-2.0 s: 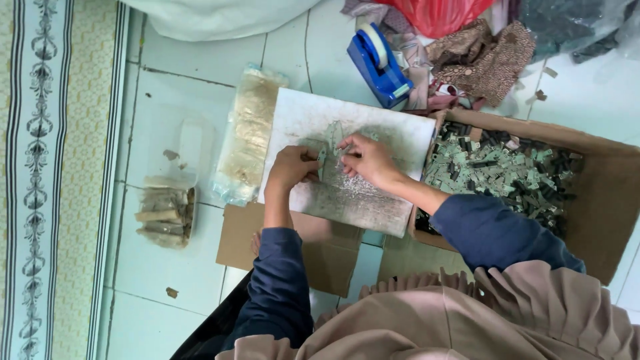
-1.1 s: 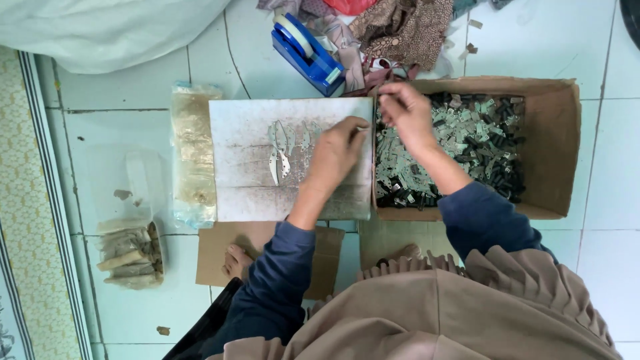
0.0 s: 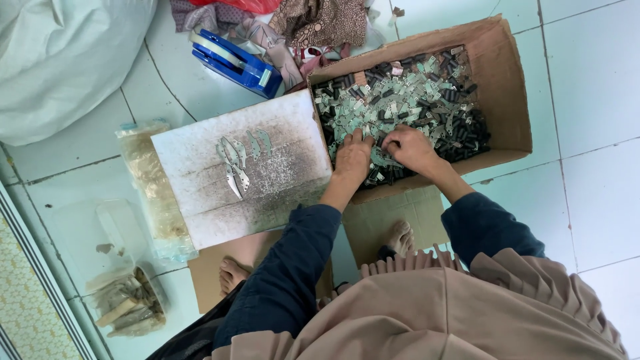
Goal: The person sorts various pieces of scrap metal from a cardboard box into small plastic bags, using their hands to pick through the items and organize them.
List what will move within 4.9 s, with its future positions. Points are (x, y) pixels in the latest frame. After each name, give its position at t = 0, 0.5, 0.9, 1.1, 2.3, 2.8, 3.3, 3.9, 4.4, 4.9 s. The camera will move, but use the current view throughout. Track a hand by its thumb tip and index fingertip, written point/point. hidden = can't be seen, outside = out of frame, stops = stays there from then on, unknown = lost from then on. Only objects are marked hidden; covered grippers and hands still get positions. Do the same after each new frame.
perforated flat metal piece: hidden hidden hidden hidden (373, 139) (302, 164) (259, 175) stops
perforated flat metal piece: hidden hidden hidden hidden (384, 132) (315, 142) (275, 180) (279, 165) stops
left hand: (367, 157)/(369, 142) (360, 152)/(362, 137) (362, 151)/(365, 137) (367, 148)/(371, 131) (376, 141)/(379, 133) (299, 157)/(299, 136) (257, 182)/(256, 162) (181, 129)/(175, 115) (143, 239)/(140, 228) (167, 232)/(169, 225)
right hand: (390, 144)/(386, 144) (387, 150)/(393, 148) (392, 158)/(396, 153) (395, 159)/(398, 154) (388, 144)/(387, 142) (320, 158)/(321, 152) (273, 183)/(274, 178) (260, 165)/(254, 152) (174, 216)/(170, 211) (185, 222)/(183, 213)

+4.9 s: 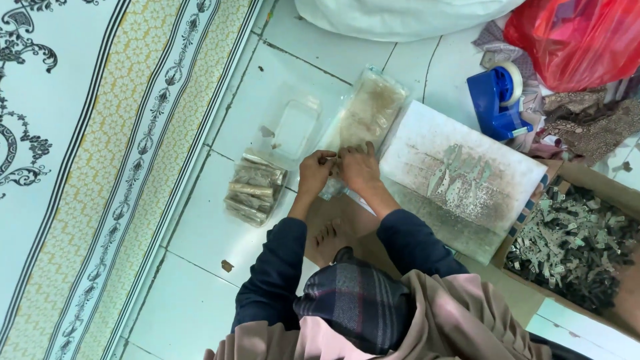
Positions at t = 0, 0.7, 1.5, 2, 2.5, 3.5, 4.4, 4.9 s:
small clear plastic bag: (358, 128) (418, 144) (440, 171) (446, 167) (435, 159) (458, 161) (454, 141) (470, 146)
pointed flat metal piece: (434, 181) (434, 181) (434, 181) (434, 181) (434, 181) (434, 181) (441, 185) (460, 163)
left hand: (331, 161)/(333, 157) (436, 145)/(430, 118) (451, 145)/(450, 131) (434, 154)/(454, 143) (433, 143)/(446, 135) (446, 146)/(457, 150) (436, 135)/(440, 140) (457, 138)/(472, 118)
right hand: (342, 165)/(345, 157) (439, 151)/(439, 150) (444, 165)/(465, 140) (466, 153)/(477, 140) (449, 155)/(454, 152) (459, 163)/(464, 160) (444, 185)/(450, 168) (472, 174)/(477, 170)

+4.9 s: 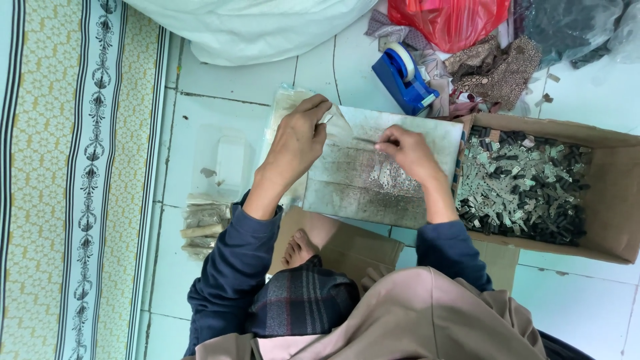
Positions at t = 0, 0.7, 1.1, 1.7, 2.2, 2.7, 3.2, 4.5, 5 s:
small clear plastic bag: (337, 126) (339, 128) (363, 131) (355, 126) (360, 138) (385, 125) (361, 140) (363, 130) (368, 131)
perforated flat metal piece: (376, 171) (376, 171) (385, 142) (376, 110) hidden hidden hidden hidden hidden
perforated flat metal piece: (386, 174) (386, 174) (389, 164) (392, 151) (395, 143) (413, 117) hidden hidden hidden
perforated flat metal piece: hidden hidden hidden hidden hidden (410, 169) hidden (378, 155) (390, 146)
left hand: (320, 123)/(329, 101) (317, 138)/(327, 102) (350, 136)/(359, 106) (343, 123)/(352, 99) (342, 137)/(357, 110) (372, 121)/(384, 93) (343, 154)/(354, 114) (346, 135)/(354, 100) (354, 135)/(362, 101)
right hand: (377, 147)/(382, 143) (393, 125)/(401, 122) (383, 142)/(391, 140) (378, 112)/(379, 104) (394, 142)/(398, 142) (427, 110)/(431, 105) (400, 143)/(410, 136) (379, 155)/(381, 160) (374, 154)/(378, 154)

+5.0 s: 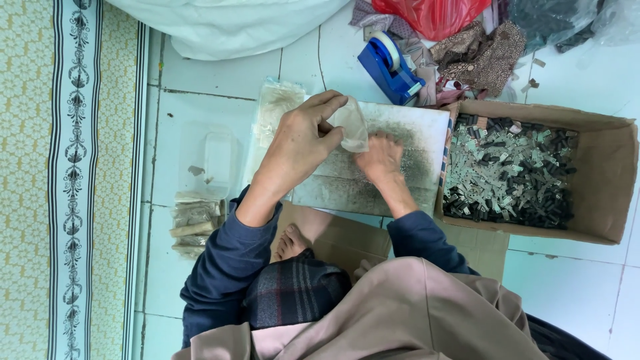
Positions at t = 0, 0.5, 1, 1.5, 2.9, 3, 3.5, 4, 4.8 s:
small clear plastic bag: (351, 126) (368, 128) (357, 130) (356, 115) (375, 117) (378, 116) (340, 131) (363, 120) (364, 118)
perforated flat metal piece: (378, 140) (397, 120) hidden hidden hidden hidden hidden hidden hidden
curved flat metal piece: hidden hidden hidden hidden (411, 114) (399, 108) (335, 141) hidden hidden
curved flat metal piece: hidden hidden hidden hidden (379, 153) (379, 153) hidden hidden (397, 145)
left hand: (337, 131)/(344, 96) (355, 132)/(363, 99) (340, 140)/(348, 100) (339, 119)/(345, 82) (363, 116)/(371, 84) (365, 116)/(373, 84) (323, 150)/(330, 104) (344, 126)/(352, 87) (344, 128)/(352, 86)
right hand: (363, 149)/(367, 149) (408, 102)/(410, 101) (383, 149)/(389, 149) (381, 155)/(393, 151) (426, 95)/(425, 90) (415, 92)/(412, 88) (382, 149)/(392, 150) (378, 148)/(381, 145) (401, 146)/(399, 143)

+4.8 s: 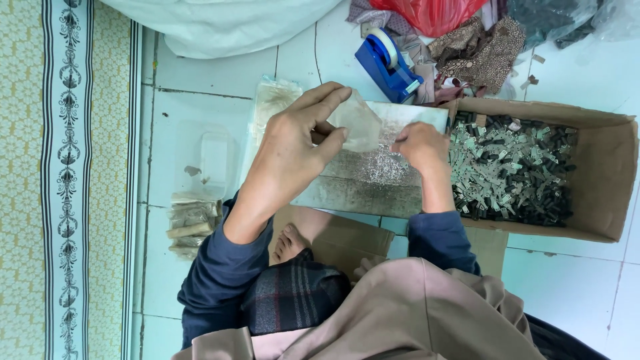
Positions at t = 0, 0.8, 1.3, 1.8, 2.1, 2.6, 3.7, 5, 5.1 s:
small clear plastic bag: (359, 123) (359, 110) (345, 108) (343, 104) (340, 91) (348, 176) (351, 173) (342, 151) (343, 153)
curved flat metal piece: (394, 146) (401, 121) hidden hidden hidden hidden hidden hidden hidden
left hand: (339, 133)/(347, 91) (342, 116)/(347, 80) (330, 115)/(326, 71) (281, 103)/(273, 75) (295, 110)/(294, 88) (323, 172)/(337, 141) (338, 172)/(346, 142) (339, 181)/(340, 177) (339, 181)/(341, 175)
right hand: (398, 147)/(396, 144) (407, 112)/(406, 105) (349, 150)/(347, 90) (347, 122)/(351, 108) (334, 106)/(343, 93) (353, 187)/(355, 177) (361, 178)/(367, 161) (366, 180)/(366, 176) (362, 184)/(362, 161)

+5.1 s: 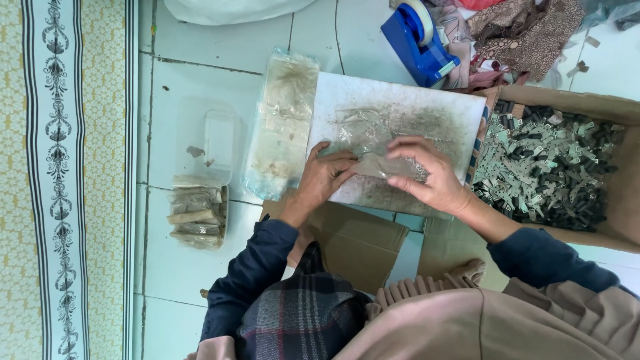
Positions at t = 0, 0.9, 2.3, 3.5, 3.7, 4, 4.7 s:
small clear plastic bag: (364, 143) (371, 172) (366, 140) stops
left hand: (357, 171)/(359, 166) (357, 192)/(366, 176) (367, 180)/(371, 157) (352, 152)/(359, 146) (362, 168)/(361, 149) (348, 158)/(354, 151) (355, 153)/(353, 146)
right hand: (385, 181)/(387, 156) (404, 191)/(378, 180) (375, 169)/(372, 149) (375, 158)/(378, 147) (379, 163)/(380, 147) (380, 152)/(380, 147) (381, 153)/(385, 139)

